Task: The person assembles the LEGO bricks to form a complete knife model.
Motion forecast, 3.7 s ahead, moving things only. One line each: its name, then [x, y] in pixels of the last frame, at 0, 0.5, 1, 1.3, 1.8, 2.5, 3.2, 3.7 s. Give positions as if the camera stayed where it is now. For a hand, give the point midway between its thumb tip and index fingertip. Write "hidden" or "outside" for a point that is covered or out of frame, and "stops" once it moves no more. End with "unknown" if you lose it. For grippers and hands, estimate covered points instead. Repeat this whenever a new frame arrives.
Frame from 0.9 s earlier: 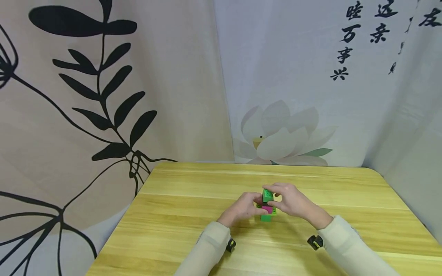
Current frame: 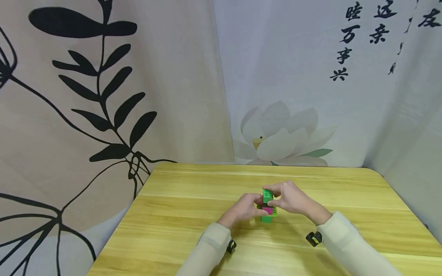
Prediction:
left hand: [265, 209] [264, 210] [264, 210] [261, 211] [262, 209] [262, 204] [261, 200] [263, 203]

